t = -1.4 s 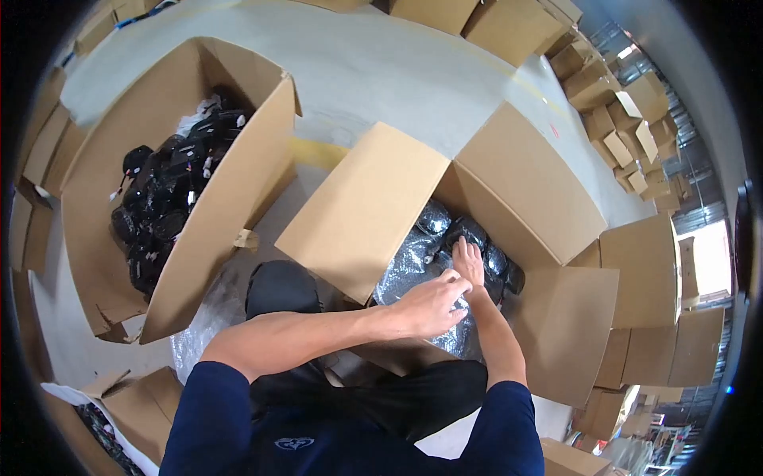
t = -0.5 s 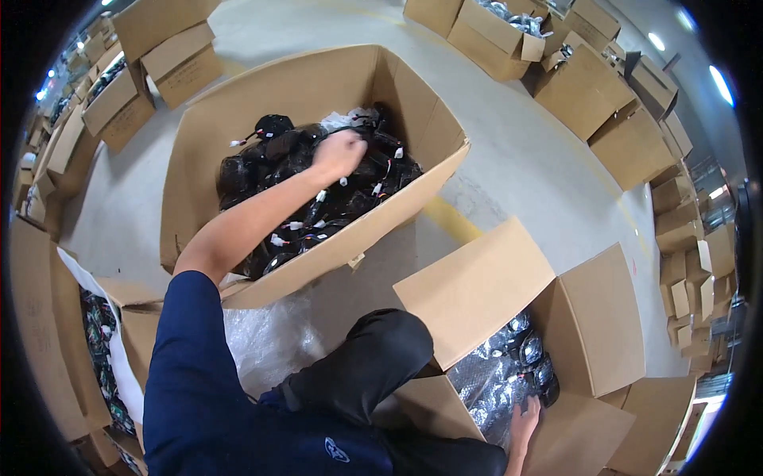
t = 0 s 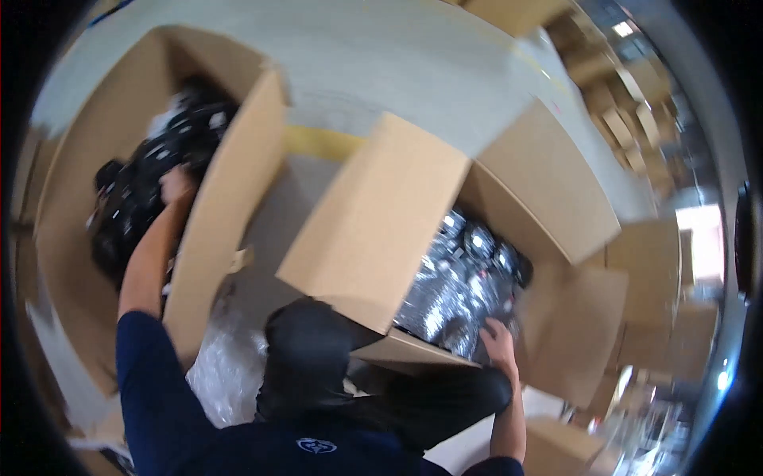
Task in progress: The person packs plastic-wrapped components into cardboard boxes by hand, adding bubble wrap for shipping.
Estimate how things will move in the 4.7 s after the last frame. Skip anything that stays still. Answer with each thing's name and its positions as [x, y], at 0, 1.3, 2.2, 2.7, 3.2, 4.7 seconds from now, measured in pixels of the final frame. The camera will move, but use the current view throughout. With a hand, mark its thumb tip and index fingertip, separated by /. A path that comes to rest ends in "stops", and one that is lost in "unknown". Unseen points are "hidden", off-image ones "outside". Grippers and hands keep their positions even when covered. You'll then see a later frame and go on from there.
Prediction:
black plastic-wrapped component: hidden [514, 260] [485, 285] [443, 275] [453, 272] [431, 309]
black plastic-wrapped component: hidden [550, 250] [506, 257] [518, 236] [504, 221] [451, 278]
black plastic-wrapped component: hidden [475, 280] [465, 212] [459, 208] [448, 188] [508, 243]
left hand: [172, 172]/[163, 176] [524, 252]/[506, 242] [515, 282]/[487, 252] [524, 252]/[498, 234] [517, 226]/[485, 210] [511, 213]/[512, 205]
right hand: [475, 327]/[480, 316] [530, 269]/[502, 235] [532, 241]/[505, 218] [461, 275]/[468, 282] [472, 266]/[462, 264] [463, 278]/[459, 276]

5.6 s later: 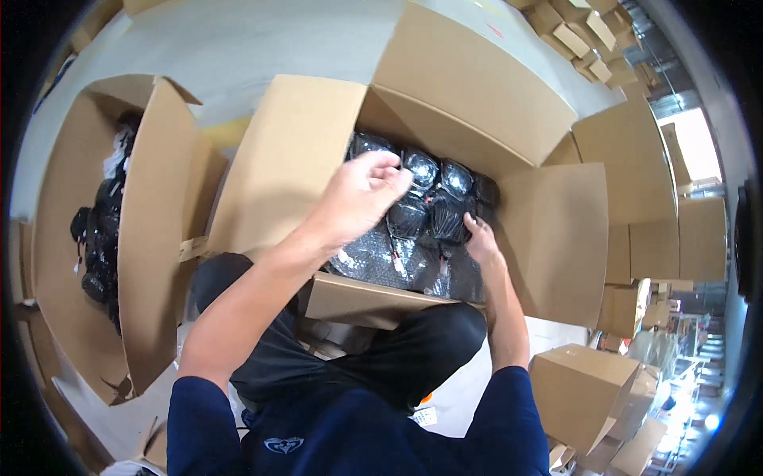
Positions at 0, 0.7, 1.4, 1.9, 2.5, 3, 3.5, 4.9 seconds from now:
black plastic-wrapped component: hidden hidden hidden [86, 267] [227, 89] [513, 241] [478, 232] [397, 226]
left hand: [422, 176]/[411, 164] [120, 143]/[122, 142] [117, 225]/[116, 213] [96, 259]/[89, 249] [189, 162]/[202, 131] [399, 189]/[416, 144] [387, 185]/[402, 142] [397, 180]/[394, 136]
right hand: [476, 215]/[467, 214] [490, 260]/[497, 265] [482, 272]/[486, 272] [479, 270]/[481, 269] [235, 195]/[233, 96] [513, 238]/[521, 234] [493, 233]/[481, 229] [413, 246]/[417, 219]

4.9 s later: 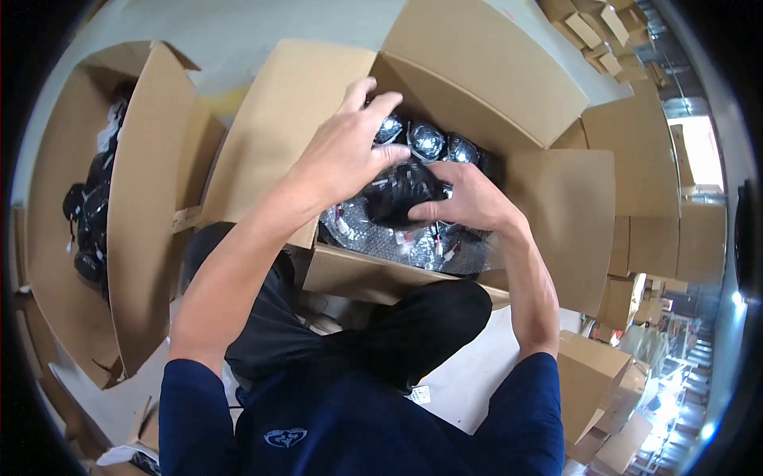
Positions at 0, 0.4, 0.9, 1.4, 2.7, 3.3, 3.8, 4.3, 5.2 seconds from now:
black plastic-wrapped component: [402, 194] [362, 225] [358, 230] hidden [352, 224] stops
black plastic-wrapped component: hidden hidden hidden hidden hidden [83, 282] [257, 184] [525, 188] [403, 237]
black plastic-wrapped component: hidden hidden hidden hidden hidden [50, 232] hidden [372, 50] [384, 77]
left hand: [403, 146]/[401, 100] [399, 131]/[388, 89] [392, 124]/[379, 83] [405, 135]/[390, 94] [132, 271]/[126, 264] [33, 249]/[35, 237] unknown
right hand: [416, 216]/[421, 189] [373, 229]/[379, 216] [374, 222]/[371, 210] [375, 225]/[374, 220] [448, 246]/[450, 246] [450, 226]/[448, 232] [306, 193]/[295, 112] [537, 174]/[548, 160] [411, 231]/[420, 219]

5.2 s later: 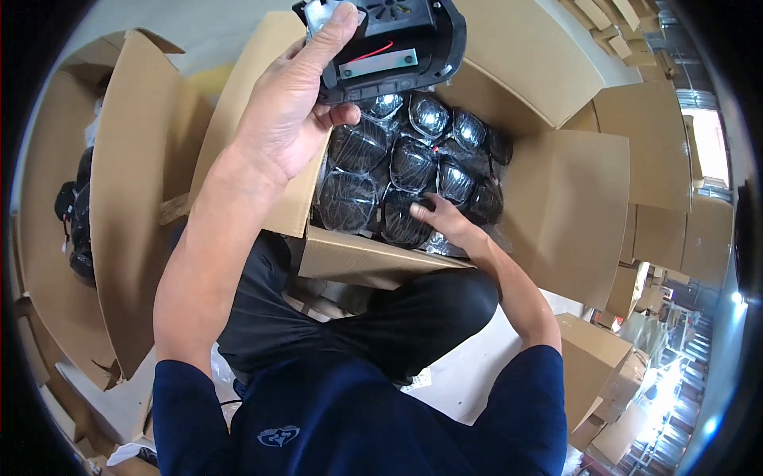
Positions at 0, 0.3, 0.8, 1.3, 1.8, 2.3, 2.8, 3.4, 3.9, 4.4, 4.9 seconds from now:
black plastic-wrapped component: [387, 42] [393, 38] [466, 169] [484, 221] [476, 232] [452, 232] [452, 230] [445, 229] stops
black plastic-wrapped component: hidden hidden hidden hidden hidden hidden hidden [74, 285] [119, 230] [53, 220] hidden
left hand: [352, 11]/[362, 38] [359, 16]/[368, 42] [447, 112]/[429, 148] [442, 122]/[425, 132] [445, 126]/[427, 126] [439, 120]/[426, 117] [455, 126]/[445, 121] [295, 134]/[311, 98] [131, 235]/[116, 216] [49, 221]/[50, 200] [475, 136]/[465, 85]
right hand: [415, 212]/[425, 198] [408, 228]/[427, 191] [460, 177]/[456, 137] [496, 209]/[490, 209] [479, 224]/[477, 219] [466, 229]/[459, 228] [466, 227]/[464, 227] [459, 231]/[475, 218] [475, 231]/[484, 232] [485, 225]/[488, 225] [565, 173]/[547, 101]

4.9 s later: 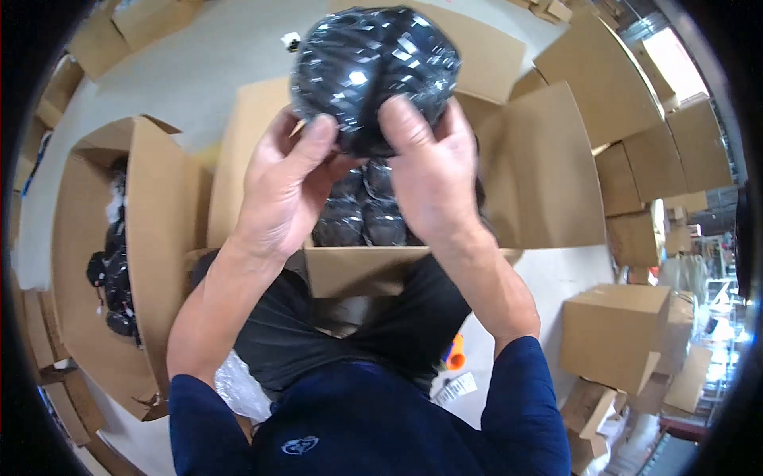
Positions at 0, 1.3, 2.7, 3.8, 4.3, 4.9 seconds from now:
black plastic-wrapped component: [374, 81] [463, 234] [462, 218] stops
clear bubble wrap sheet: [242, 387] [242, 387] [242, 387] [215, 361] [243, 301] [355, 180]
left hand: [323, 117]/[331, 97] [419, 248]/[417, 244] [264, 293]/[257, 284] [213, 360]/[209, 350] [332, 334]/[290, 300] [303, 52]/[281, 42]
right hand: [384, 108]/[392, 80] [469, 252]/[471, 219] [443, 242]/[445, 202] [416, 198]/[417, 188] [345, 236]/[328, 217] [573, 165]/[569, 149]

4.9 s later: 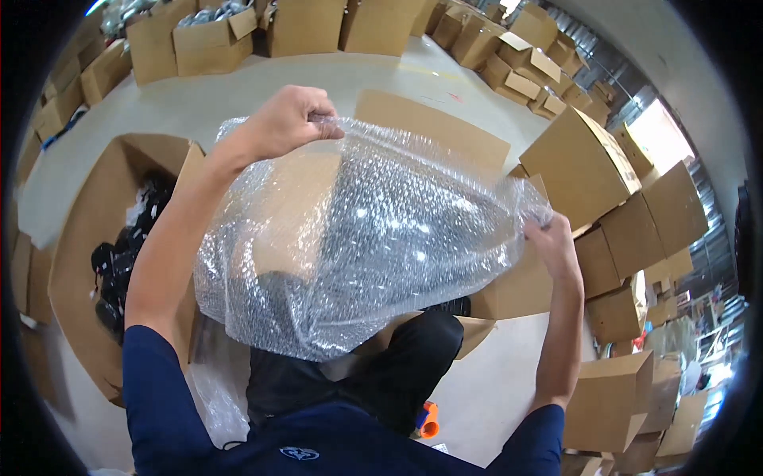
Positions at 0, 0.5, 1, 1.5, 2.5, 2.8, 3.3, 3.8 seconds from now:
clear bubble wrap sheet: [358, 232] [406, 215] [402, 227] [396, 248] [387, 248] stops
black plastic-wrapped component: hidden hidden hidden hidden [141, 214] [141, 214] [144, 209] [128, 234]
left hand: [341, 135]/[327, 124] [368, 115]/[371, 110] [336, 247]/[334, 249] [340, 289]/[343, 286] [154, 242]/[136, 224] [170, 226]/[167, 195] [163, 213]/[164, 208] [154, 259]/[158, 259]
right hand: [522, 227]/[521, 216] [496, 190]/[494, 186] [470, 272]/[469, 274] [460, 309]/[461, 301] [450, 294]/[459, 302] [456, 293]/[462, 301] [457, 295]/[465, 302] [452, 291]/[454, 298]

